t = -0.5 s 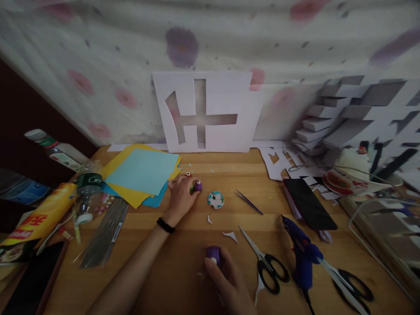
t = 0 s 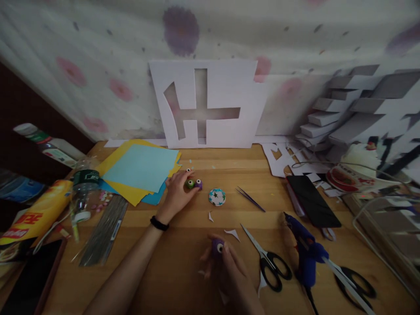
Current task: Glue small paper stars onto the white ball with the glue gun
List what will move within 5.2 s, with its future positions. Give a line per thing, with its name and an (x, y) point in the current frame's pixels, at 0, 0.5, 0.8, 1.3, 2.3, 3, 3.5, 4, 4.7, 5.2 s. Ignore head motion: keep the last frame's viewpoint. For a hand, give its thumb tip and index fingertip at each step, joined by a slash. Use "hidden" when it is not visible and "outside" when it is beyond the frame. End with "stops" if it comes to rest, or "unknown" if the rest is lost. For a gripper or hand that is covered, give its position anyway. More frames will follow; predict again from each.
purple craft punch: (217, 249) (220, 252) (218, 252) (216, 249) (181, 268) (198, 300) (202, 307) (201, 307) (178, 299) (168, 280)
purple craft punch: (199, 184) (199, 185) (199, 185) (198, 183) (185, 200) stops
yellow paper sheet with cut edge: (133, 194) (133, 194) (133, 194) (133, 194) (133, 194) (134, 182) (136, 179) (135, 183) (146, 228) (131, 228)
left hand: (196, 186)/(195, 172) (186, 183)/(187, 177) (158, 202)/(159, 198) (202, 185)/(202, 184) (163, 240)/(169, 225) (135, 195)/(142, 187) (128, 191)/(128, 187) (113, 181)/(101, 179) (146, 284)/(151, 284) (139, 286)/(140, 276)
right hand: (222, 245)/(209, 237) (228, 246)/(212, 241) (228, 248)/(212, 242) (208, 250)/(210, 242) (177, 262)/(179, 258) (203, 302)/(198, 289) (208, 305)/(201, 293) (210, 300)/(194, 293) outside/(176, 284) (156, 284)/(172, 302)

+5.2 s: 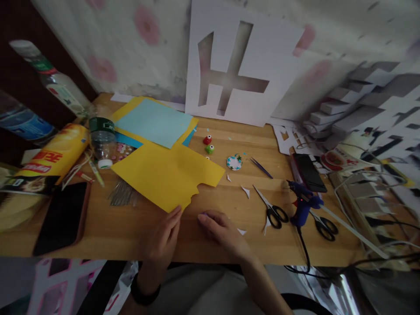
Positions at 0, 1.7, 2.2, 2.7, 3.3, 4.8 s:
purple craft punch: (204, 215) (227, 208) (226, 206) (224, 204) (221, 205) (224, 209)
yellow paper sheet with cut edge: (167, 175) hidden (166, 183) (164, 184) (163, 185) (167, 187)
right hand: (198, 215)/(207, 230) (229, 195)/(221, 217) (222, 194)/(220, 213) (220, 192)/(219, 211) (215, 194)/(217, 209) (220, 200)/(219, 213)

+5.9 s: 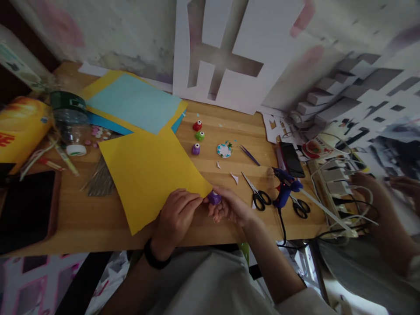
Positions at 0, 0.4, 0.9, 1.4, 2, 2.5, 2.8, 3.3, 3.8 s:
purple craft punch: (215, 198) (216, 197) (215, 196) (213, 196) (215, 197) (222, 203) (225, 203) (214, 200) (212, 199)
left hand: (197, 202)/(203, 200) (197, 202)/(203, 201) (198, 202)/(205, 202) (200, 206)/(206, 205) (201, 206)/(208, 206) (197, 201)/(203, 202) (197, 202)/(205, 202) (202, 207)/(208, 204) (204, 208)/(208, 205)
right hand: (209, 184)/(205, 202) (209, 185)/(205, 202) (208, 184)/(206, 201) (205, 186)/(206, 203) (208, 188)/(208, 200) (220, 192)/(213, 207) (222, 192)/(214, 207) (209, 188)/(207, 209) (209, 190)/(206, 208)

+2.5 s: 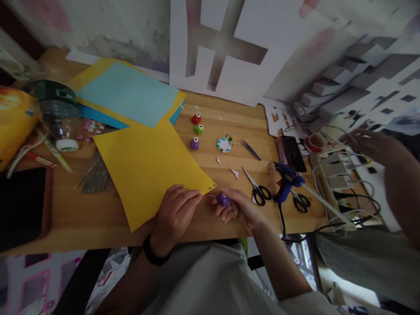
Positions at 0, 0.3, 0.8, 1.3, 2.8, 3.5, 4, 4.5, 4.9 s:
purple craft punch: (222, 199) (226, 200) (214, 196) (212, 196) (248, 198) (253, 205) (236, 186) (215, 171) (203, 166)
yellow paper sheet with cut edge: (150, 171) (148, 169) (153, 170) (152, 170) hidden hidden (142, 129) stops
left hand: (197, 198)/(203, 199) (197, 199)/(204, 199) (202, 203)/(208, 201) (203, 205)/(208, 202) unknown
right hand: (220, 188)/(213, 203) (222, 188)/(214, 203) (208, 184)/(207, 205) (208, 186)/(206, 205) (252, 189)/(236, 197) (261, 196)/(239, 202) (250, 181)/(229, 181) (245, 173)/(226, 177) (241, 173)/(223, 175)

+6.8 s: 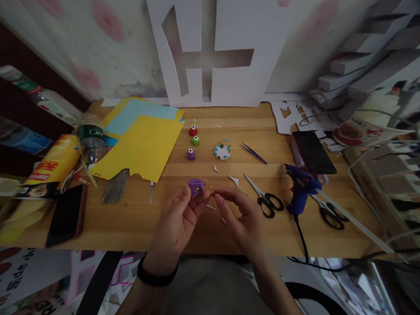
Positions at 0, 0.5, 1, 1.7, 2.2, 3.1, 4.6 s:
purple craft punch: (196, 187) (197, 190) (200, 188) (190, 189) (166, 186) (174, 190) (172, 179)
metal tweezers: (255, 153) (255, 153) (255, 153) (257, 151) (198, 203) (206, 217) (256, 188)
tiny yellow paper star: (197, 190) (198, 191) (196, 191) (193, 190) (171, 190) (192, 204) hidden
left hand: (191, 182)/(197, 182) (192, 186)/(199, 187) (196, 190)/(197, 187) (184, 186)/(190, 184) (157, 192)/(165, 176) (168, 195)/(172, 180) (230, 158)/(225, 155)
right hand: (216, 198)/(213, 194) (210, 197)/(207, 191) (208, 199)/(201, 197) (245, 152)/(246, 150) (197, 199)/(199, 201) (203, 220)/(205, 226) (259, 185)/(253, 191)

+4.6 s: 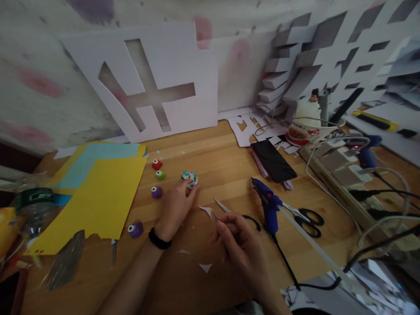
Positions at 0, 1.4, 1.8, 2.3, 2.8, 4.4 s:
metal tweezers: (219, 221) (213, 224) (199, 236) (202, 230) (217, 190) (223, 196)
white ball with paper stars: (189, 179) (181, 195) stops
tiny yellow paper star: hidden hidden (188, 230) (182, 230) (176, 218) (173, 217)
left hand: (196, 186)/(193, 182) (164, 233)/(167, 231) (182, 233)/(188, 232) (180, 233)/(185, 234) (175, 220)/(180, 222) (170, 220)/(174, 221)
right hand: (217, 220)/(217, 225) (206, 228)/(208, 232) (191, 238)/(197, 237) (195, 232)/(200, 229) (217, 193)/(212, 190) (255, 198)/(259, 198)

